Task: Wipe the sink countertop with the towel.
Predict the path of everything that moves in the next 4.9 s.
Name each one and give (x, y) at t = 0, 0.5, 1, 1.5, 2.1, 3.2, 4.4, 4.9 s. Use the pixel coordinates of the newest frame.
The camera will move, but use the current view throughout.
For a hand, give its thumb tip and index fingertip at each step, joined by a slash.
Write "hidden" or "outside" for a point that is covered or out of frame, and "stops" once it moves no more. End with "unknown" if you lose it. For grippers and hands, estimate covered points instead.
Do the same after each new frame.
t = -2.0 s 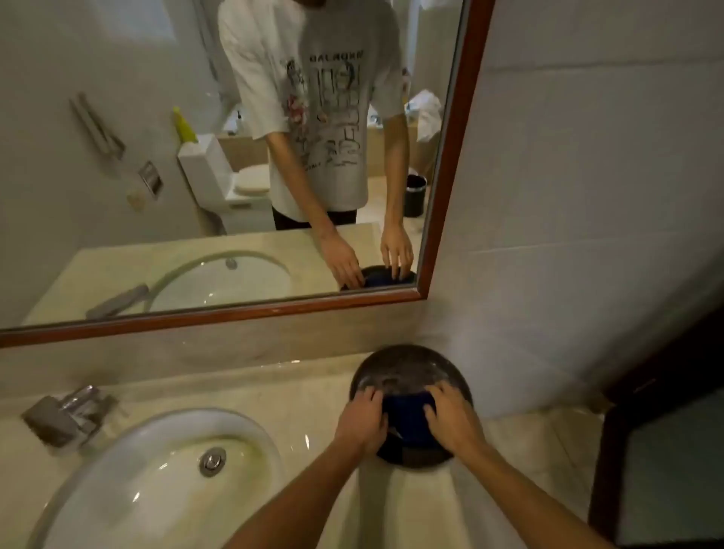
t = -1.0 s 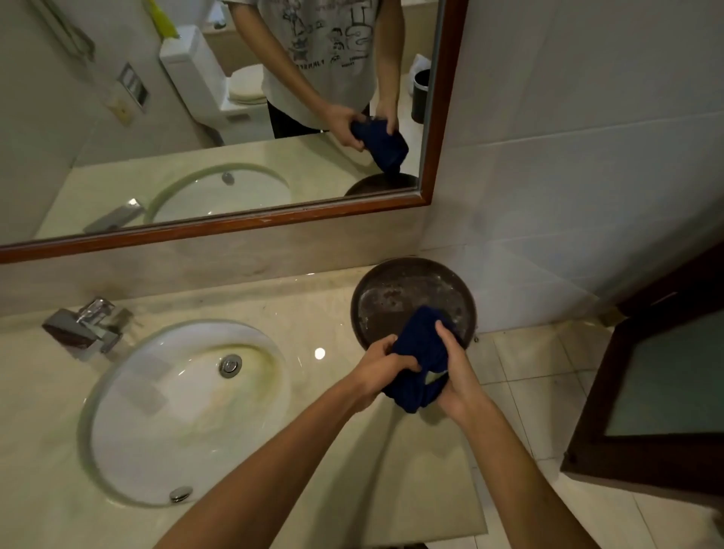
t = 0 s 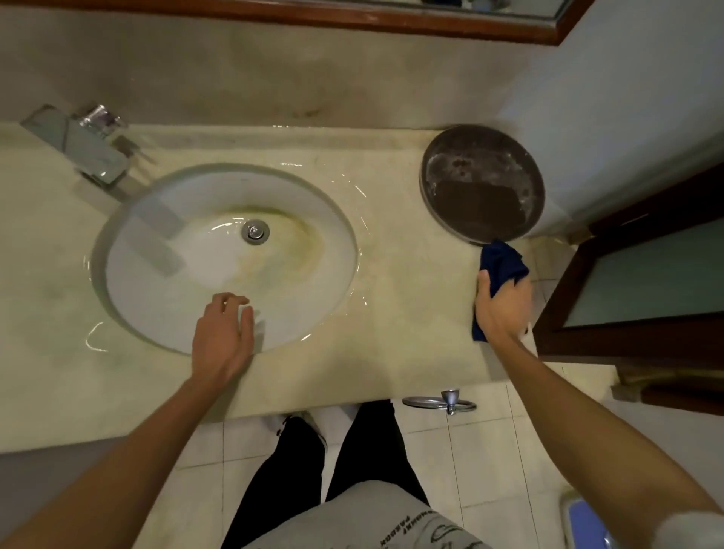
dark blue towel: (498, 289) (350, 288) (409, 275) (541, 328) (367, 347) (257, 133) (369, 196) (337, 217)
left hand: (247, 308)/(245, 307) (219, 304)/(222, 294) (223, 298)/(231, 304) (227, 300)/(235, 311) (219, 293)/(240, 307) (233, 310)/(234, 318) (230, 311)/(236, 322) (226, 311)/(234, 328)
right hand: (487, 274)/(509, 276) (331, 278)/(356, 280) (400, 257)/(414, 242) (527, 322)/(548, 308) (345, 340)/(374, 338) (260, 152)/(252, 141) (361, 210)/(363, 194) (336, 215)/(339, 207)

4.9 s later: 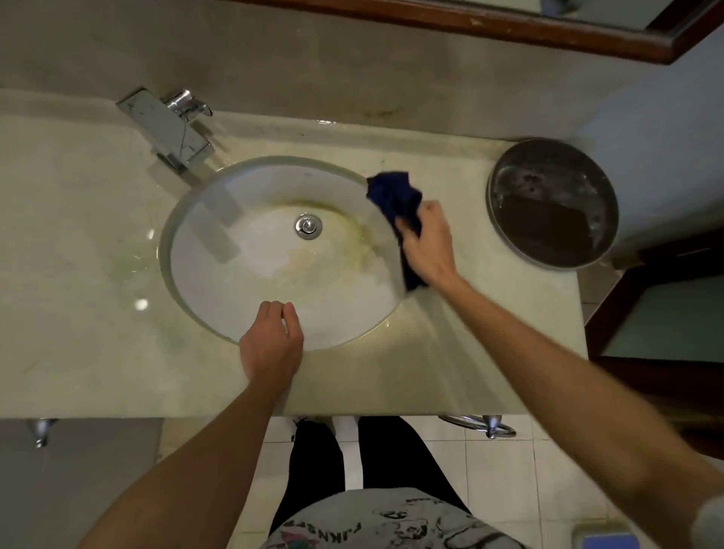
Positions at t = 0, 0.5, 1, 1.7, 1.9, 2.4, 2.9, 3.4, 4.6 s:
dark blue towel: (404, 224) (424, 174) (397, 319) (490, 320) (460, 333) (399, 278) (373, 271) (308, 221) (334, 212)
left hand: (282, 307)/(287, 323) (283, 306)/(287, 321) (282, 300)/(289, 305) (259, 284)/(279, 287) (277, 289)/(288, 299) (393, 266)/(399, 276) (362, 287)/(366, 268) (303, 257)/(309, 234) (322, 234)/(324, 227)
right hand: (403, 223)/(406, 215) (418, 180)/(420, 154) (386, 329)/(400, 294) (494, 321)/(506, 296) (454, 337)/(469, 313) (409, 256)/(391, 254) (372, 251)/(371, 249) (303, 212)/(336, 222) (337, 188)/(345, 185)

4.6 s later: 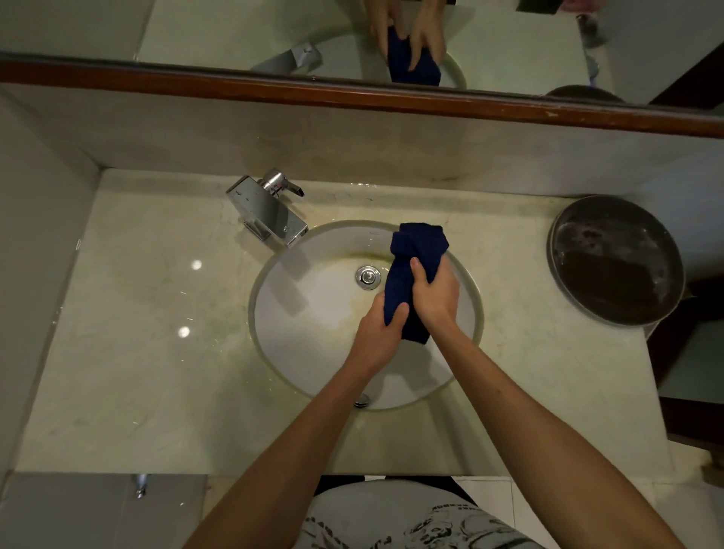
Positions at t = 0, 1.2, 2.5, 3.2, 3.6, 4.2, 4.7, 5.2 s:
dark blue towel: (412, 280) (359, 207) (518, 229) (523, 311) (589, 370) (542, 427) (346, 387) (476, 330)
left hand: (404, 302)/(402, 292) (359, 353)/(365, 358) (365, 355)/(366, 363) (365, 355)/(364, 366) (367, 357)/(363, 371) (369, 356)/(358, 374) (352, 325)/(377, 356) (478, 285)/(492, 297)
right hand: (415, 258)/(420, 253) (354, 210)/(358, 187) (519, 223)/(533, 201) (519, 310)/(536, 281) (589, 368)/(610, 343) (539, 425)/(559, 394) (339, 387)/(356, 353) (471, 330)/(481, 290)

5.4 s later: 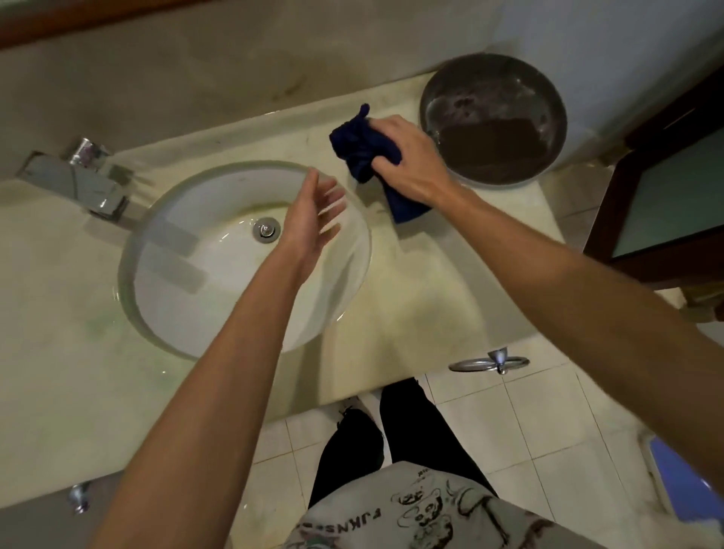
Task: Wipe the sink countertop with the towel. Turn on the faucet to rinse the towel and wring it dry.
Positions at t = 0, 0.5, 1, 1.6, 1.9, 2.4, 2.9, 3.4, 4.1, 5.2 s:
dark blue towel: (377, 162) (362, 294) (270, 275) (185, 223) (162, 228) (164, 239) (156, 221) (168, 231) (169, 238) (159, 242)
left hand: (316, 172)/(341, 184) (282, 271)/(299, 278) (191, 271)/(234, 277) (134, 196)/(190, 198) (180, 217)/(178, 215) (187, 231)/(162, 222) (174, 218)/(160, 217) (175, 230)/(162, 213) (196, 252)/(164, 229) (183, 230)/(157, 220)
right hand: (377, 161)/(368, 132) (338, 314)/(326, 276) (271, 259)/(262, 254) (185, 222)/(173, 208) (164, 260)/(187, 172) (225, 223)/(218, 211) (97, 143)/(100, 140) (185, 228)/(181, 274) (143, 235)/(151, 217) (125, 154)/(112, 139)

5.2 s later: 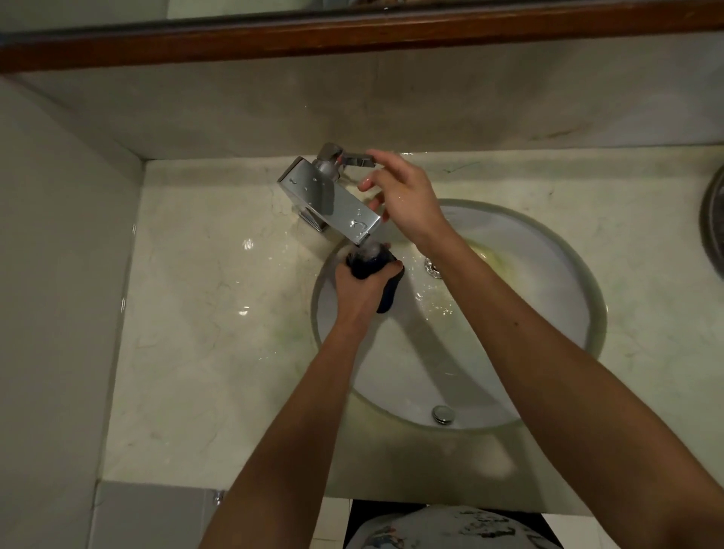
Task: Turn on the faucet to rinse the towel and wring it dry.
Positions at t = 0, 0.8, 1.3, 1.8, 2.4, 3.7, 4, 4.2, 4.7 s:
dark blue towel: (374, 275) (491, 304) (457, 305) (489, 318) (450, 312) (467, 308) (426, 329) (419, 338) (419, 340)
left hand: (400, 267)/(381, 252) (474, 233)/(485, 240) (465, 260)/(455, 265) (455, 239)/(468, 249) (463, 268)/(460, 274) (473, 238)/(471, 260) (433, 292)/(430, 297) (429, 302)/(424, 298) (429, 302)/(423, 296)
right hand: (378, 177)/(365, 155) (524, 288)/(459, 331) (444, 326)/(462, 332) (498, 319)/(445, 337) (428, 328)/(436, 334) (444, 336)/(465, 339) (416, 355)/(427, 348) stops

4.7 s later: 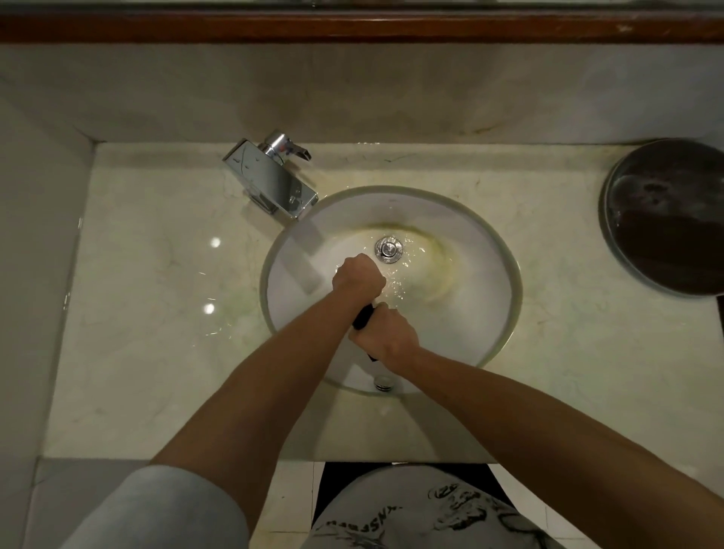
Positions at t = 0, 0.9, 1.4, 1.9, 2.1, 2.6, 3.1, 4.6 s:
dark blue towel: (363, 316) (451, 256) (473, 255) (409, 236) (395, 230) (399, 253) (419, 249) (283, 283)
left hand: (372, 280)/(368, 276) (430, 232)/(430, 213) (459, 223)/(473, 174) (402, 215)/(384, 213) (382, 230)/(375, 175) (369, 269)/(370, 243) (380, 234)/(383, 221) (268, 252)/(272, 232)
right hand: (356, 330)/(372, 321) (444, 303)/(453, 285) (475, 229)/(469, 201) (417, 221)/(455, 201) (396, 223)/(416, 183) (436, 229)/(454, 204) (451, 215)/(477, 210) (277, 316)/(276, 245)

